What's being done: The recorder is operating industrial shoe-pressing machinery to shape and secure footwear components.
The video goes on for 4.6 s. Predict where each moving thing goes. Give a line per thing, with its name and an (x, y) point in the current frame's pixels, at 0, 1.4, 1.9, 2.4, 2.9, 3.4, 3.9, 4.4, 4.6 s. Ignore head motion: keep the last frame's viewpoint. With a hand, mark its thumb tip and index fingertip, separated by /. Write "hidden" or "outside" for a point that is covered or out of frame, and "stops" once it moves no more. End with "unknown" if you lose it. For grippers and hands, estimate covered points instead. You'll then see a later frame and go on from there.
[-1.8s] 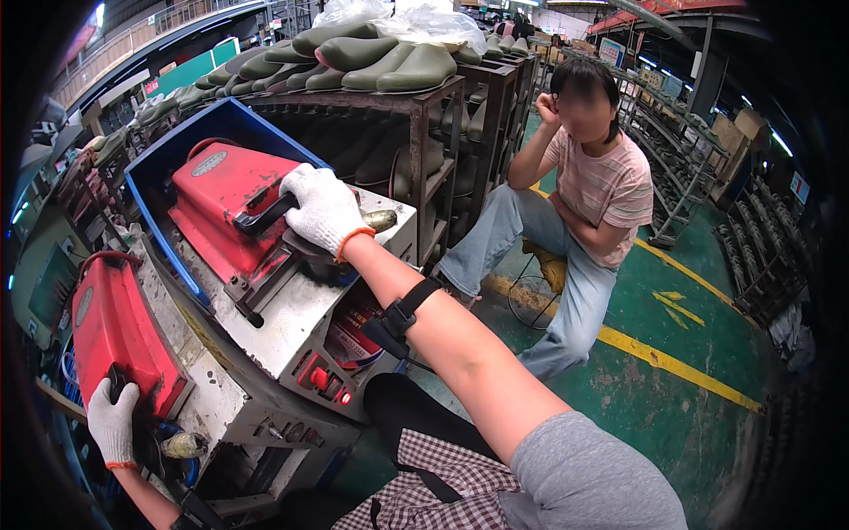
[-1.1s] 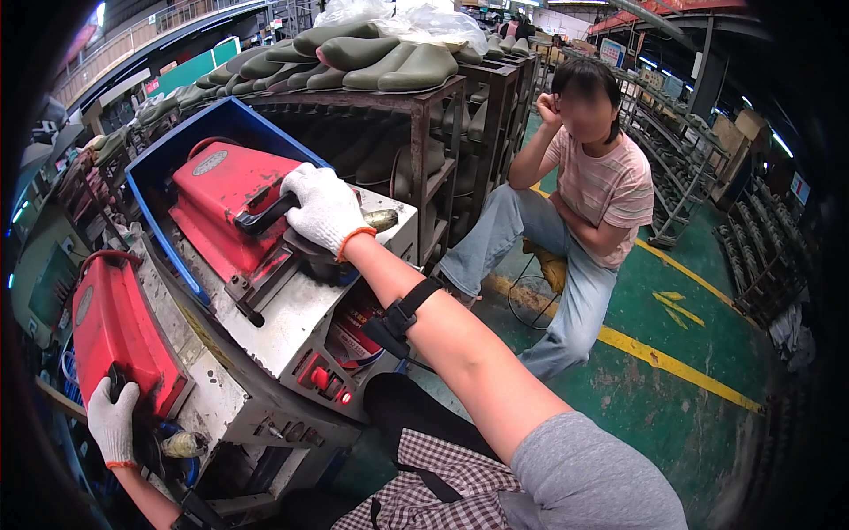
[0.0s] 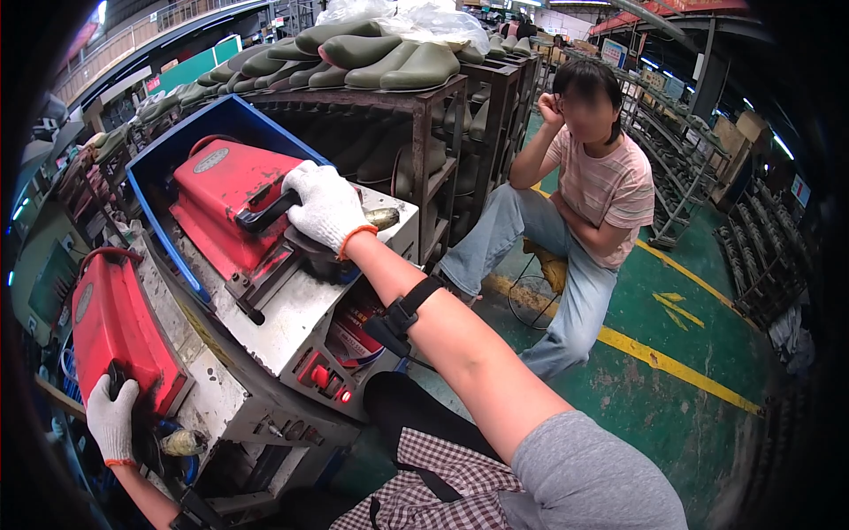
red press lid with black handle: (117, 330) (117, 331) (116, 331) (115, 329) (116, 330) (98, 334) (46, 291) stops
latch lever with taped handle: (180, 443) (180, 443) (180, 443) (180, 443) (171, 481) (168, 502) stops
black shoe on green last: hidden hidden hidden hidden hidden hidden (115, 344) (120, 384) (112, 486)
left hand: (126, 386)/(115, 395) (127, 386)/(117, 395) (127, 385)/(117, 395) (124, 385)/(119, 396) (124, 386)/(124, 401) (75, 362)/(68, 345) unknown
right hand: (295, 208)/(290, 193) (296, 206)/(291, 194) (302, 203)/(291, 191) (183, 413)/(158, 375) (188, 511)/(163, 487) (177, 479)/(168, 469) (122, 394)/(113, 331) (100, 343)/(109, 363) (88, 451)/(93, 446)

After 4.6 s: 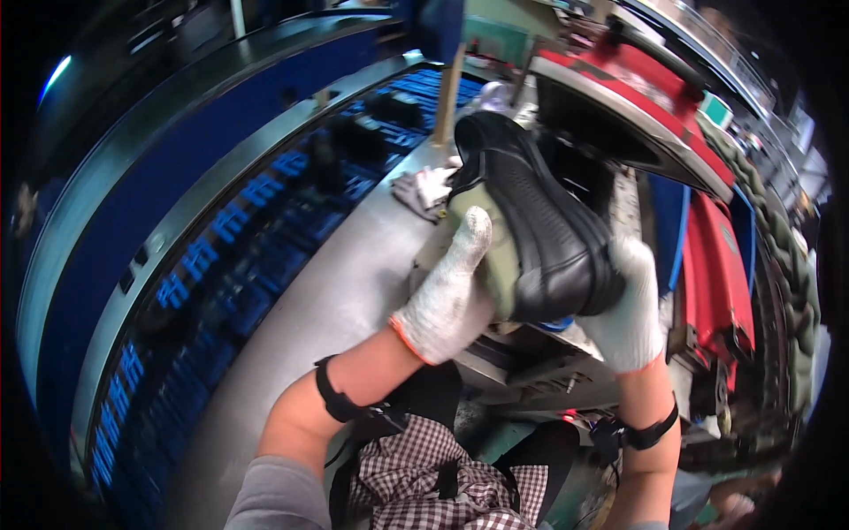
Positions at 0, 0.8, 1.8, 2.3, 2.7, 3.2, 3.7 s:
black shoe on green last: hidden hidden hidden hidden hidden (478, 326) (602, 220)
left hand: (475, 206)/(511, 198) (285, 184)/(288, 184) unknown
right hand: (622, 228)/(559, 193) (581, 329)/(588, 305) (579, 303)/(586, 302) (576, 302)/(583, 301) (582, 315)/(589, 304) (503, 391)/(506, 294) (635, 201)/(602, 197)

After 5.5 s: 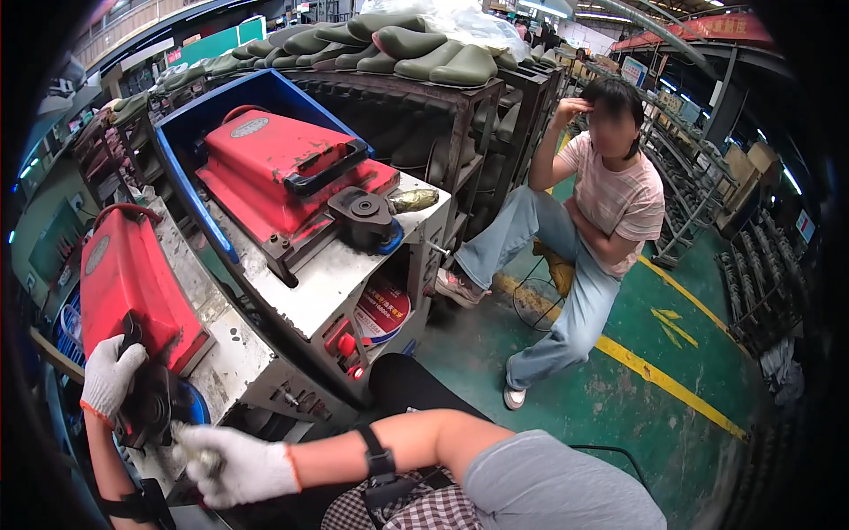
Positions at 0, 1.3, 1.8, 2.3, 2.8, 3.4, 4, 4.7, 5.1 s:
red press lid with black handle: (133, 291) (130, 284) (130, 287) (129, 295) (123, 311) stops
red press lid with black handle: (283, 166) (283, 166) (283, 166) (283, 166) (283, 166) (283, 166) (311, 36) (281, 64) (281, 64)
latch lever with taped handle: (196, 450) (195, 403) stops
latch lever with taped handle: (413, 200) (408, 198) (408, 198) (412, 197) (410, 195) (380, 252) stops
black shoe on green last: hidden hidden hidden hidden hidden hidden (292, 184) (271, 239) outside
left hand: (136, 352)/(136, 364) (123, 328)/(132, 357) (124, 329)/(130, 356) (124, 315)/(135, 340) (310, 251)/(290, 221) (325, 254)/(311, 213) (262, 69)/(249, 34) (289, 306)/(281, 271) outside
right hand: (182, 429)/(183, 450) (389, 183)/(393, 196) (387, 186)/(392, 196) (396, 192)/(399, 191) (398, 190)/(396, 187) (382, 274)/(373, 234) (299, 202)/(300, 152) (363, 195)/(328, 211) unknown

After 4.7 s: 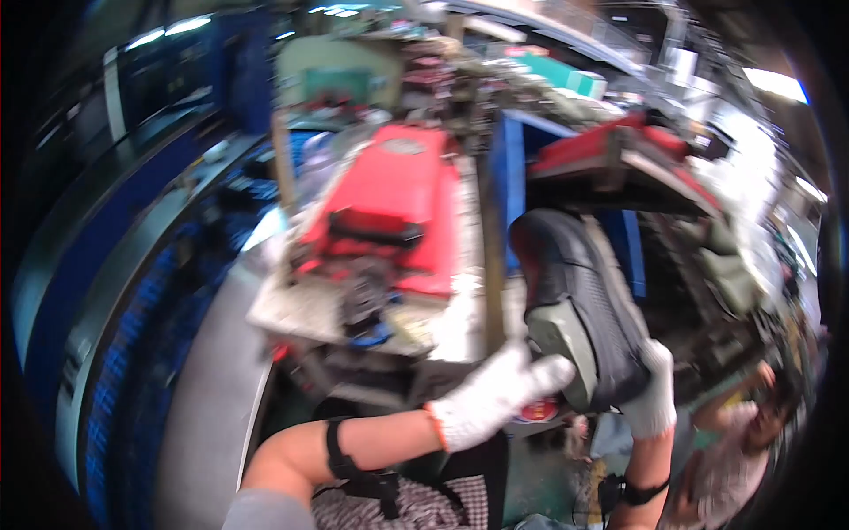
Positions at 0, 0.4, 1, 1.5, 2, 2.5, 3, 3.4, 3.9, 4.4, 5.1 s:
red press lid with black handle: (387, 205) (387, 205) (387, 205) (387, 205) (409, 197) stops
black shoe on green last: (578, 307) (214, 314) (154, 295) hidden hidden hidden hidden hidden hidden hidden hidden
left hand: (571, 364)/(561, 329) (188, 358)/(209, 337) (155, 312)/(138, 306) (219, 272)/(208, 237) (390, 257)/(374, 253) (394, 251)/(375, 248) (399, 252)/(379, 248) (400, 254)/(380, 249) (399, 254)/(380, 249) (404, 255)/(384, 250) (406, 256)/(383, 251)
right hand: (646, 340)/(613, 323) (249, 444)/(217, 386) (238, 444)/(236, 431) (435, 337)/(432, 312) (368, 313)/(376, 278) (362, 311)/(372, 278) (365, 310)/(376, 280) stops

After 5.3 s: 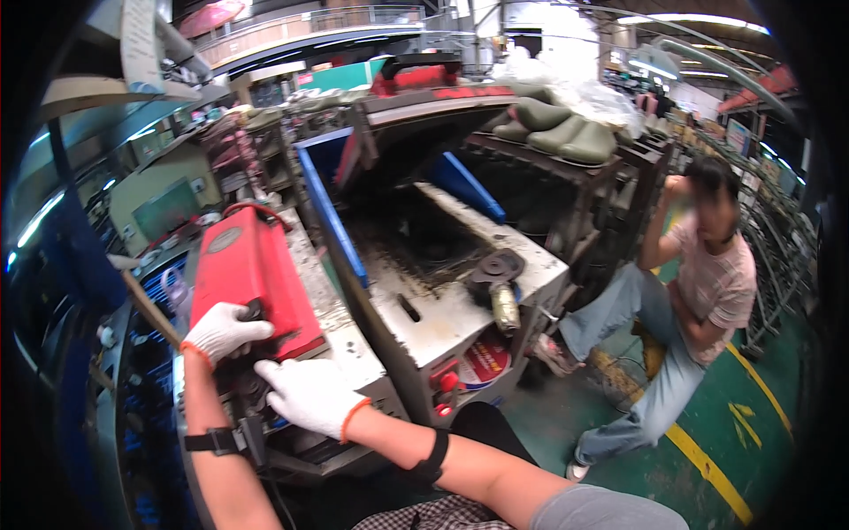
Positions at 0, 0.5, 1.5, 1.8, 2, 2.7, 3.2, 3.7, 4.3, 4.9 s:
latch lever with taped handle: hidden hidden (309, 403) (323, 390) (322, 383) (309, 387) (301, 390) stops
black shoe on green last: hidden hidden hidden hidden hidden hidden hidden (263, 425) (448, 199) (433, 223)
left hand: (270, 330)/(255, 338) (263, 330)/(249, 337) (275, 331)/(255, 341) (249, 366)/(222, 337) (159, 506)/(144, 514) unknown
right hand: (276, 391)/(269, 365) (275, 391)/(267, 366) (285, 387)/(274, 383) (301, 370)/(290, 370) (302, 362)/(294, 360) (301, 380)/(292, 366) (315, 380)/(299, 349) (357, 524)/(304, 418) (433, 204)/(439, 197) (406, 236)/(425, 207)

